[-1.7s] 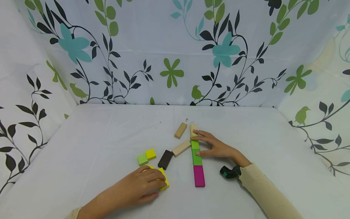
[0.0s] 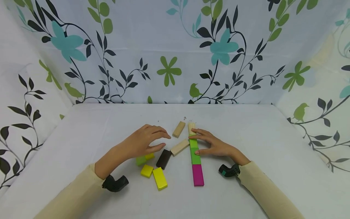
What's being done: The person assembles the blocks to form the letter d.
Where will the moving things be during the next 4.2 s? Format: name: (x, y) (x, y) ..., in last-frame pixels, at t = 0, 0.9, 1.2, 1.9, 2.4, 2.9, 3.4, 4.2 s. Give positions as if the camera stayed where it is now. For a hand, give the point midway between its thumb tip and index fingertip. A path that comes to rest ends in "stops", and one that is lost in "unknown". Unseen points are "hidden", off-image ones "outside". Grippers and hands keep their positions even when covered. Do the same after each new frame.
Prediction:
long plain wooden block: (179, 129) (179, 129) (180, 129) (175, 133) (175, 135) (172, 135) (177, 144) (185, 176)
left hand: (164, 142) (175, 129) (176, 134) (172, 135) (167, 135) (165, 136) (169, 143) (175, 173)

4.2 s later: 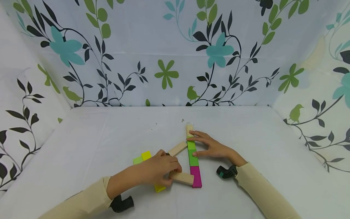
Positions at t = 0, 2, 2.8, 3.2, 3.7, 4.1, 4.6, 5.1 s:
long plain wooden block: (182, 178) (174, 194) stops
small yellow square block: hidden hidden (143, 175) (141, 177) (156, 182) (176, 189) (194, 194) (193, 196)
left hand: (173, 176) (162, 179) (144, 176) (142, 178) (156, 183) (178, 189) (195, 194) (193, 196)

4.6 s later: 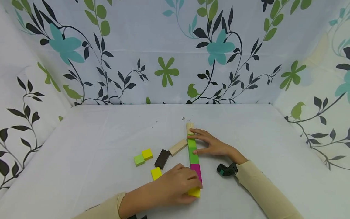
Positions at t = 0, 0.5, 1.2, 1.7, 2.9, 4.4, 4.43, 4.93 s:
long yellow block: (156, 175) (156, 175) (157, 179) (158, 182) (150, 174) stops
long plain wooden block: (172, 192) (172, 192) (172, 192) (172, 192) (172, 192) (169, 193) (168, 193) (165, 190)
left hand: (195, 192) (193, 194) (180, 192) (163, 192) (159, 167) (157, 191) (156, 191) (158, 188)

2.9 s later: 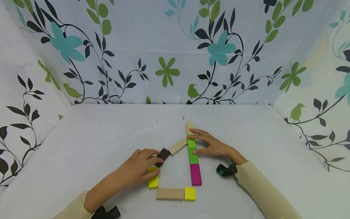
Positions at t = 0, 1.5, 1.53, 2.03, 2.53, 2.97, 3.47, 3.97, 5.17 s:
small light green square block: (139, 159) (139, 159) (139, 159) (139, 159) (139, 159) (139, 159) (139, 159) (139, 159) (149, 164)
left hand: (159, 167) (157, 191) (156, 191) (158, 188) (181, 203) (176, 201) (157, 168) (140, 160) (148, 165)

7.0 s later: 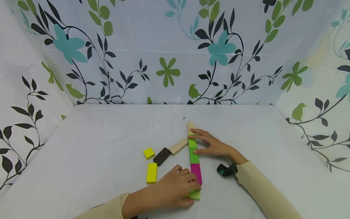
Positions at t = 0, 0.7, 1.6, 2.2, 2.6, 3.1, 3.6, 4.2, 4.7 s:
left hand: (194, 194) (188, 195) (158, 188) (156, 185) (174, 194) (174, 195) (185, 198) (173, 176) (151, 155)

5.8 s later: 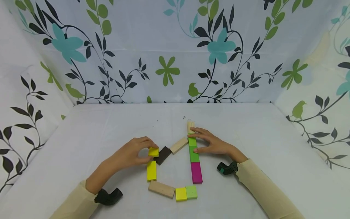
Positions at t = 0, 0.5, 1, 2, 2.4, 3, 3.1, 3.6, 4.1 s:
small yellow square block: (154, 152) (166, 161) (182, 175) (203, 193) (203, 192) (203, 192) (204, 192) (200, 189) (199, 189)
left hand: (152, 153) (165, 161) (181, 176) (201, 192) (190, 193) (192, 197) (194, 200) (191, 198) (188, 194)

